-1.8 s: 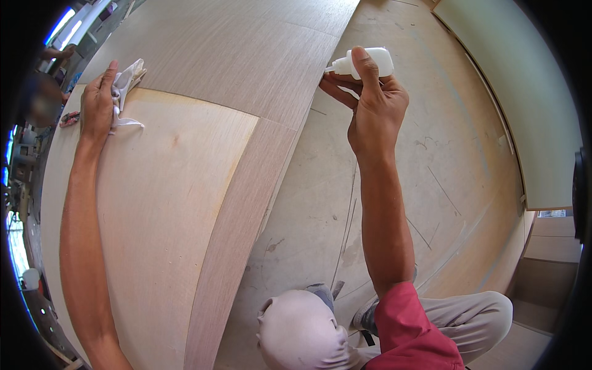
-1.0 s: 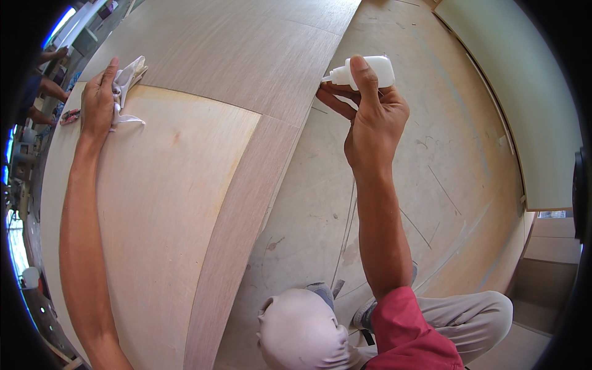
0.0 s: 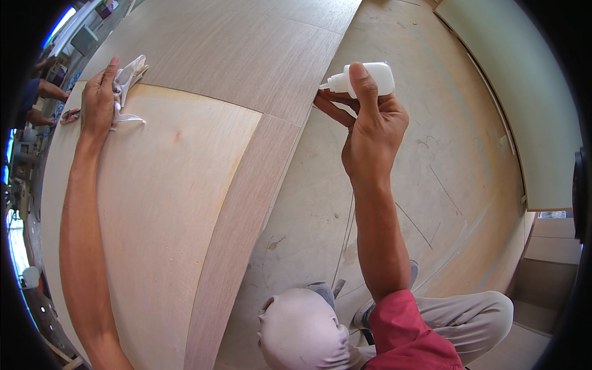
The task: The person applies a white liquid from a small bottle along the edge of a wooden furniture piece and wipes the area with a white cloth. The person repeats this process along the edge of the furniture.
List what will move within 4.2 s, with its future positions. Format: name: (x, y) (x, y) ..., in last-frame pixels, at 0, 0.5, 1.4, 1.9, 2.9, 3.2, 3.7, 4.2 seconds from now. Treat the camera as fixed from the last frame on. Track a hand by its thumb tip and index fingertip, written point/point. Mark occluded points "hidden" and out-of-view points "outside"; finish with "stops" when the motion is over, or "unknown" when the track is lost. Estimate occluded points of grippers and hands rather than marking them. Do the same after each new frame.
small white glue bottle: (362, 80) (360, 90) (357, 103) (355, 105) (353, 118) stops
right hand: (362, 67)/(346, 77) (362, 74)/(343, 85) (357, 91)/(340, 96) (358, 90)/(337, 98) (354, 106)/(335, 110) stops

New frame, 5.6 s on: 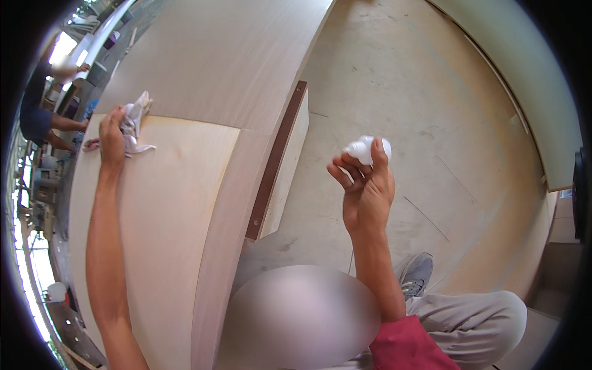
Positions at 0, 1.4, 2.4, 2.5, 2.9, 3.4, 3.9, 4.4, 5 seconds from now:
small white glue bottle: (370, 150) (436, 199) (432, 197) (432, 196) (434, 199) (368, 224) (344, 237) (382, 219) (360, 229)
white cloth rag: (135, 120) (315, 34) (292, 70) (307, 44) (263, 111) (199, 368) outside (255, 163) (213, 347)
left hand: (117, 108)/(124, 107) (315, 32)/(311, 27) (283, 73)/(278, 74) (296, 44)/(291, 45) (262, 127)/(252, 131) outside outside (255, 194)/(256, 183) (213, 354)/(215, 358)
right hand: (382, 143)/(358, 148) (447, 193)/(435, 191) (439, 195)/(429, 192) (439, 195)/(428, 192) (441, 196)/(430, 194) (381, 216)/(366, 219) (355, 227)/(341, 233) (388, 210)/(374, 214) (369, 218)/(355, 227)

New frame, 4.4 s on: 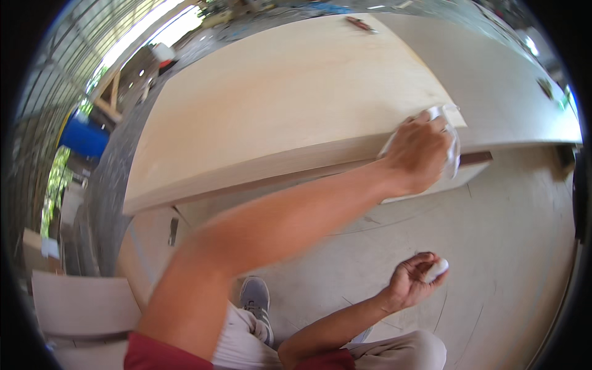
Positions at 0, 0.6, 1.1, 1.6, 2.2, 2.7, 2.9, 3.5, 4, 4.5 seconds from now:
small white glue bottle: (437, 269) (424, 255) (436, 274) (431, 258) (475, 173) (479, 165) (480, 164) stops
white cloth rag: (446, 139) (279, 173) (359, 148) (379, 139) (236, 116) stops
left hand: (427, 151)/(432, 147) (266, 178)/(269, 178) (344, 154)/(342, 157) (367, 151)/(365, 149) (232, 116)/(229, 117) stops
right hand: (445, 270)/(438, 260) (434, 257)/(425, 248) (441, 274)/(435, 263) (441, 261)/(432, 250) (485, 169)/(467, 163) (488, 158)/(475, 157) (490, 156)/(475, 156) (489, 153)/(476, 154) stops

